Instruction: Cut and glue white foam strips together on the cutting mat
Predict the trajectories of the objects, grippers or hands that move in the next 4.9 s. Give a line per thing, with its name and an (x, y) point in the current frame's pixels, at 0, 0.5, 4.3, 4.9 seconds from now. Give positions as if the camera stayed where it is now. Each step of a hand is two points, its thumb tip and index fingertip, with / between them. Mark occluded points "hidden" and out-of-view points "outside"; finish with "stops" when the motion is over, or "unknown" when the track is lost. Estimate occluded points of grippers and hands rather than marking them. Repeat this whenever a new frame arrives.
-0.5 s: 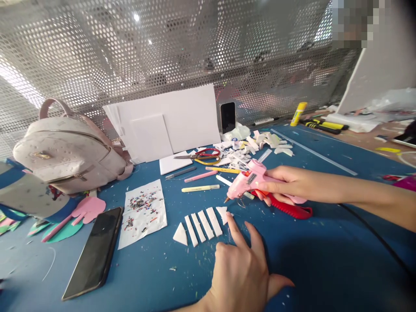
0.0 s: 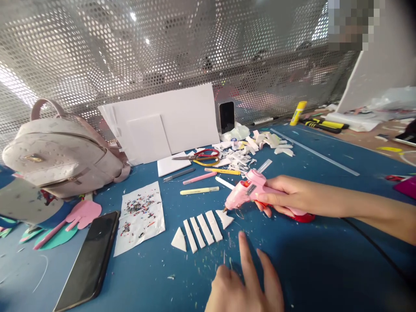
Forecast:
pink hot glue gun: (251, 188) (252, 178) (257, 178) (258, 181)
left hand: (268, 294)/(260, 253) (207, 242)/(213, 227) unknown
right hand: (253, 196)/(265, 213) (252, 186)/(254, 201) (254, 187)/(254, 199) (257, 188)/(256, 202)

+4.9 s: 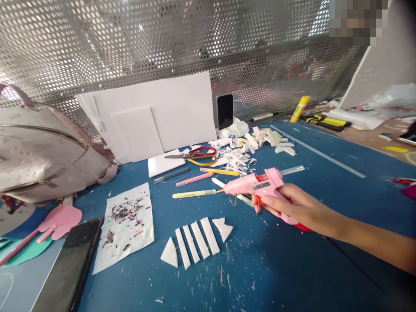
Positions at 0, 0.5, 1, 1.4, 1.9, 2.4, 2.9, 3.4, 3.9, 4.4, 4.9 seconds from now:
pink hot glue gun: (261, 185) (255, 202) (253, 201) (261, 194) (265, 191) (266, 191) (269, 185) (259, 192) (249, 194) (247, 189) (260, 172)
right hand: (261, 195)/(257, 210) (250, 220)/(244, 226) (250, 220)/(231, 213) (255, 210)/(238, 211) (258, 208)/(243, 215) (259, 208)/(246, 214) (263, 204)/(258, 213) (260, 211)/(265, 214) (251, 210)/(265, 216) (248, 200)/(261, 211) (257, 181)/(266, 199)

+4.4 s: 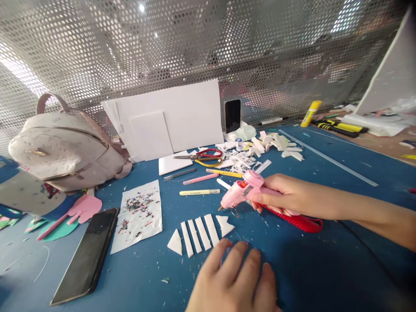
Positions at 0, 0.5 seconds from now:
pink hot glue gun: (248, 189) (260, 174)
left hand: (292, 305)/(268, 267) (222, 238)/(221, 202)
right hand: (248, 199)/(260, 211) (257, 181)/(266, 199)

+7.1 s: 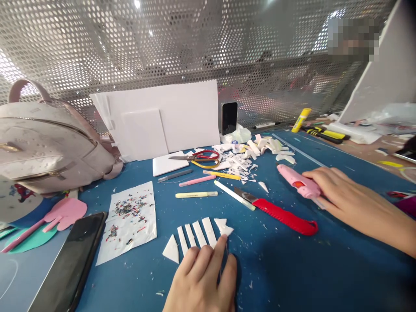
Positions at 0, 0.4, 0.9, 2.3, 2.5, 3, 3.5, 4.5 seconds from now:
pink hot glue gun: (306, 185) (308, 192) (305, 195) stops
left hand: (230, 274)/(233, 256) (228, 275)/(233, 256) (227, 276)/(232, 257) (225, 267)/(230, 257) (224, 267)/(230, 258) (223, 266)/(229, 256) (225, 268)/(230, 256) (226, 271)/(228, 246)
right hand: (308, 194)/(304, 184) (310, 196)/(305, 190) (309, 199)/(307, 190) (235, 230)/(240, 232) (234, 226)/(239, 230) (235, 223)/(238, 228) (235, 221)/(237, 228) (234, 220)/(236, 227)

